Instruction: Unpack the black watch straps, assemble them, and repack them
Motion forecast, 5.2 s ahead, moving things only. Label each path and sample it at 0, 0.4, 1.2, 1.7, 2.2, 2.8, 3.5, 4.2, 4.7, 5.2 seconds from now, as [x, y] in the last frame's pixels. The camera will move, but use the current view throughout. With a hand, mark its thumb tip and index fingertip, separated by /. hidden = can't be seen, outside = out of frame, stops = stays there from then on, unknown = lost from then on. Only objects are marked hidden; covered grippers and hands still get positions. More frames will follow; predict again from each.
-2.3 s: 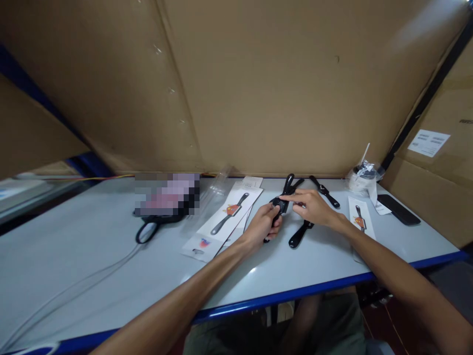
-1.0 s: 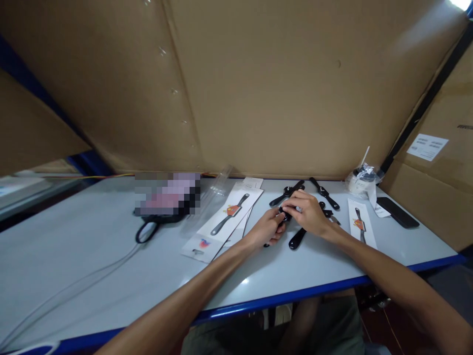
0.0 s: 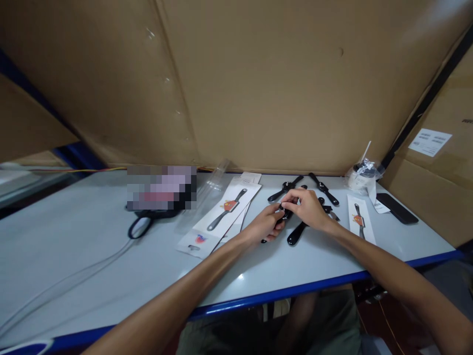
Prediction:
black two-handled strap-shaped tool: [285, 211] [286, 209] [284, 212] [285, 210] [285, 210] [284, 211] [283, 211] [284, 209] [280, 198] [280, 198]
left hand: [289, 212]/[289, 210] [292, 204]/[285, 211] [285, 207]/[283, 213] [286, 215]/[286, 212] [284, 215]/[282, 213] [283, 213]/[288, 202] [285, 212]/[290, 204] [283, 213]/[291, 203] [279, 203]/[278, 188] [279, 202]/[277, 187]
right hand: [283, 204]/[282, 207] [285, 200]/[285, 204] [283, 203]/[280, 209] [284, 201]/[284, 206] [284, 205]/[288, 213] [282, 203]/[287, 214] [281, 204]/[286, 215] [283, 198]/[293, 214] [298, 181]/[301, 193] [286, 202]/[290, 205]

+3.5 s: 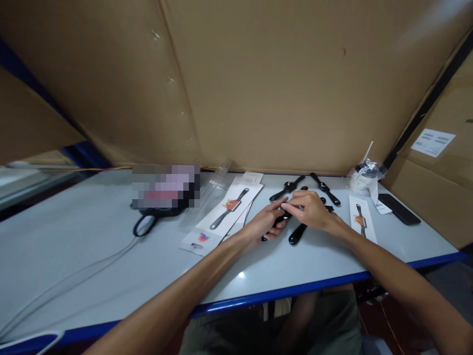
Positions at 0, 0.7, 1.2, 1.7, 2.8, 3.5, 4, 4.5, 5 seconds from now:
black two-handled strap-shaped tool: [285, 211] [286, 208] [282, 198] [282, 198] [285, 201] stops
left hand: [286, 212]/[291, 203] [285, 212]/[292, 203] [281, 203]/[280, 188] [281, 202]/[279, 187] [284, 204]/[282, 190] [285, 207]/[286, 193] stops
right hand: [283, 203]/[287, 215] [285, 198]/[295, 214] [300, 181]/[303, 193] [288, 201]/[291, 204] [294, 190]/[289, 197] [295, 198]/[281, 201] [293, 205]/[282, 208] [295, 201]/[284, 203] [292, 203]/[277, 201]

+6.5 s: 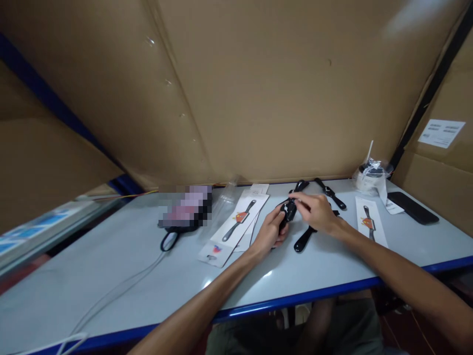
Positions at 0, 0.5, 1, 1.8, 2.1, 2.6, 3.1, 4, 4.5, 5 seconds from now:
black two-handled strap-shaped tool: [288, 209] [289, 209] [289, 209] [290, 208] [291, 209] [291, 207] [285, 203] stops
left hand: [290, 211]/[291, 208] [294, 210]/[292, 213] [295, 211]/[292, 215] [295, 211]/[293, 212] [298, 212]/[295, 213] [295, 211]/[291, 198] [289, 207]/[284, 192] stops
right hand: [298, 200]/[289, 199] [289, 202]/[297, 213] [289, 203]/[295, 213] [290, 194]/[296, 212] [287, 199]/[295, 212] [291, 193]/[296, 212] [291, 207]/[292, 209] [297, 195]/[299, 197] [292, 193]/[293, 204] [297, 195]/[300, 202]

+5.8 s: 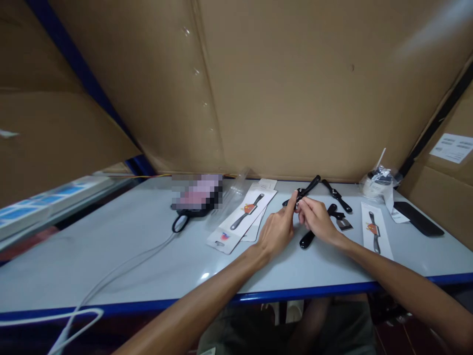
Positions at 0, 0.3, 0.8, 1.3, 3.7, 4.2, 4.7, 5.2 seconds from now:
black two-handled strap-shaped tool: [299, 198] [300, 198] [299, 199] [301, 205] [336, 190] [332, 195] [317, 201] [309, 211]
left hand: [286, 221]/[297, 192] [283, 223]/[295, 191] [289, 214]/[293, 192] [296, 215]/[300, 201] unknown
right hand: [298, 199]/[299, 214] [298, 197]/[297, 212] [298, 196]/[299, 213] [316, 199]/[305, 194] [331, 197]/[339, 209] [335, 203]/[338, 208] [331, 204]/[327, 206] [328, 206]/[322, 202]

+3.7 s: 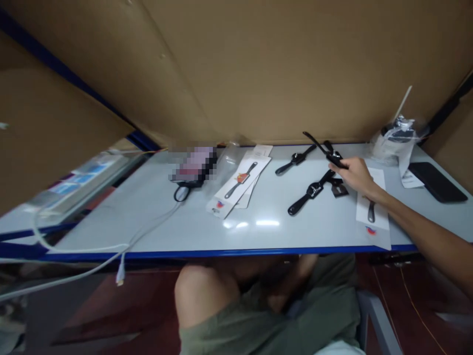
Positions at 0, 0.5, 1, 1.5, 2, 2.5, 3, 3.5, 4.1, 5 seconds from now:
black two-handled strap-shaped tool: [332, 157] [330, 162] [313, 170] [301, 181] [291, 178] [296, 175] [294, 175] stops
black two-handled strap-shaped tool: [314, 190] [314, 190] [314, 190] [314, 190] [314, 190] [314, 190] [314, 190] [311, 194] [302, 186] [298, 181]
right hand: [325, 165]/[336, 178] [333, 171]/[337, 177] [328, 172]/[325, 175] [324, 175]/[318, 171] [346, 159]/[350, 164] [341, 165]/[346, 169] [334, 177]/[323, 172] [332, 181]/[324, 178] [322, 175]/[316, 170] [312, 171]/[315, 174]

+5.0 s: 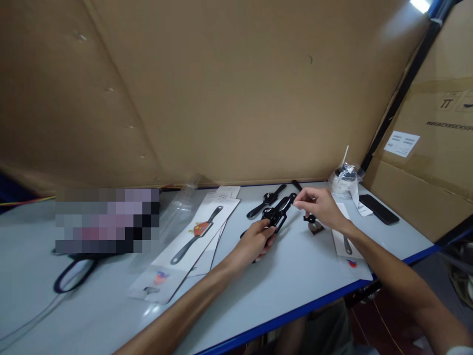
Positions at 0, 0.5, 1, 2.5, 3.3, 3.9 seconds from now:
black two-handled strap-shaped tool: [276, 219] [270, 216] [270, 215] [269, 210] [272, 214] [276, 218]
small square metal blade: [316, 227] [316, 227] [316, 227] [286, 216] [285, 224] [282, 222]
small black cap plate: [310, 218] [310, 218] [299, 212] hidden hidden hidden
left hand: [281, 228]/[272, 232] [275, 223]/[268, 228] [273, 223]/[268, 226] [274, 214]/[268, 223] [275, 214]/[269, 230] [280, 215]/[272, 232]
right hand: [292, 207]/[294, 210] [298, 212]/[298, 212] [302, 214]/[300, 208] [283, 223]/[290, 216] [284, 225]/[294, 220] [284, 223]/[288, 224]

